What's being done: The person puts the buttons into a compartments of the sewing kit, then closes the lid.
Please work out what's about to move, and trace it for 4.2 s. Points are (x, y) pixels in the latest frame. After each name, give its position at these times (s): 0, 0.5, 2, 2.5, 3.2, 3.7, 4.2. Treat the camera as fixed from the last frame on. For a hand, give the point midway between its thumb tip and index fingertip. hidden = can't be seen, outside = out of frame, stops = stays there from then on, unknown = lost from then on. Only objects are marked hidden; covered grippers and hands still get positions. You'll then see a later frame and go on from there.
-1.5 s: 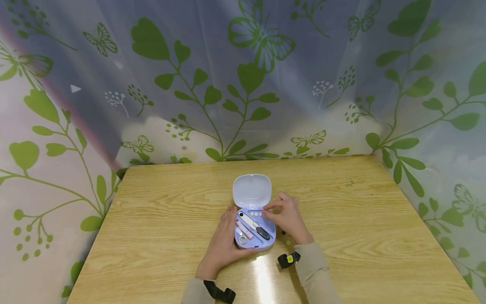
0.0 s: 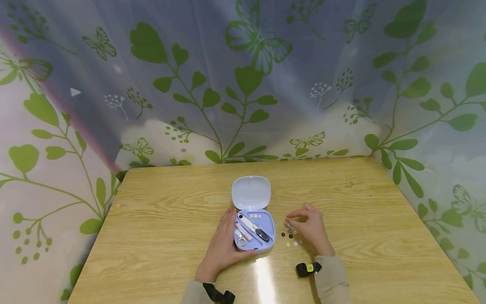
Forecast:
white button: (289, 225) (289, 225) (288, 225) (288, 224) (286, 218) (283, 213) (277, 210)
right hand: (285, 215) (287, 219) (287, 222) (287, 220) (285, 215) (282, 211) (276, 208)

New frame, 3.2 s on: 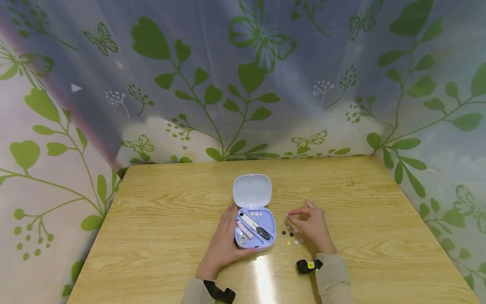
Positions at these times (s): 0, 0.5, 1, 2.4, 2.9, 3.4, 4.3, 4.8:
white button: (287, 216) (284, 212) (278, 208) (265, 213) stops
right hand: (286, 214) (283, 209) (277, 207) (264, 212) (263, 212) (264, 211) (278, 206) (287, 210)

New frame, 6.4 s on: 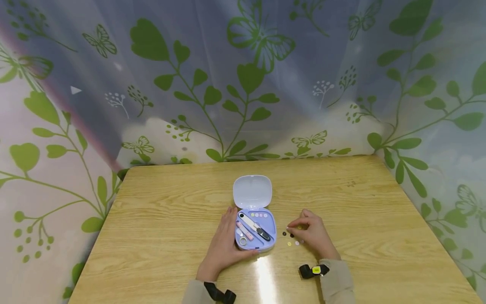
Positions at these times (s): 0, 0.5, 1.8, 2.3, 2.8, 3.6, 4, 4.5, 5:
pale pink button: (288, 228) (287, 227) (285, 222) (280, 217) (271, 217) (258, 218) stops
right hand: (286, 224) (285, 224) (283, 220) (280, 216) (271, 215) (259, 217) stops

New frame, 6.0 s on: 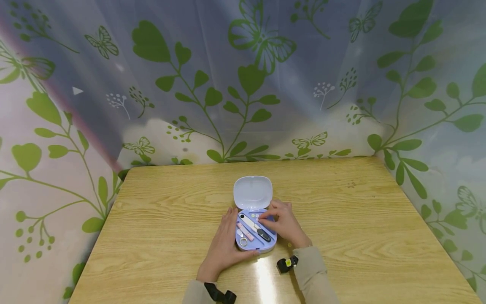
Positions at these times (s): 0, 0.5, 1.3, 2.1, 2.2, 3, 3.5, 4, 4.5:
black button: (285, 234) (285, 234) (285, 234) (285, 234) (285, 234) (284, 234) (284, 234) (284, 230) (283, 224)
right hand: (258, 217) (258, 216) (274, 213) (283, 221) (284, 223) (283, 230) (283, 229) (282, 228) (282, 221)

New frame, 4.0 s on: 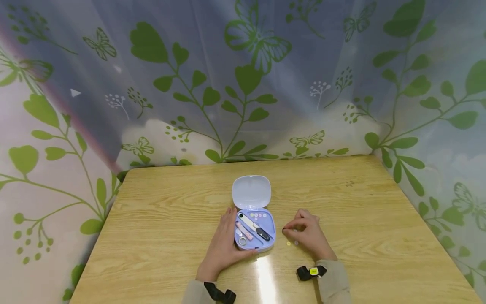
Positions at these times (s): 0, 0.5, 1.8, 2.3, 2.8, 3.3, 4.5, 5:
black button: (283, 229) (282, 223) (261, 218) stops
right hand: (281, 226) (281, 220) (261, 217) (259, 217) (260, 217) (264, 215) (294, 216) (297, 222)

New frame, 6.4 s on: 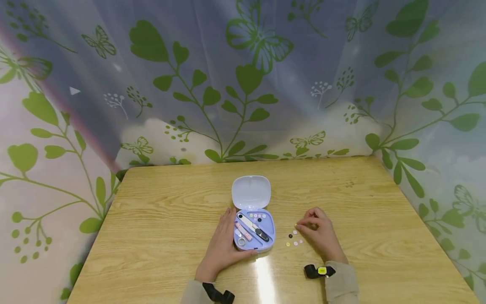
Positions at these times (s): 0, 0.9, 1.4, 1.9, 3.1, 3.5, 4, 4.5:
yellow button: (296, 225) (283, 214) (269, 216) (264, 219) stops
right hand: (294, 222) (282, 212) (269, 213) (264, 217) (267, 215) (278, 216) (287, 220) (290, 225)

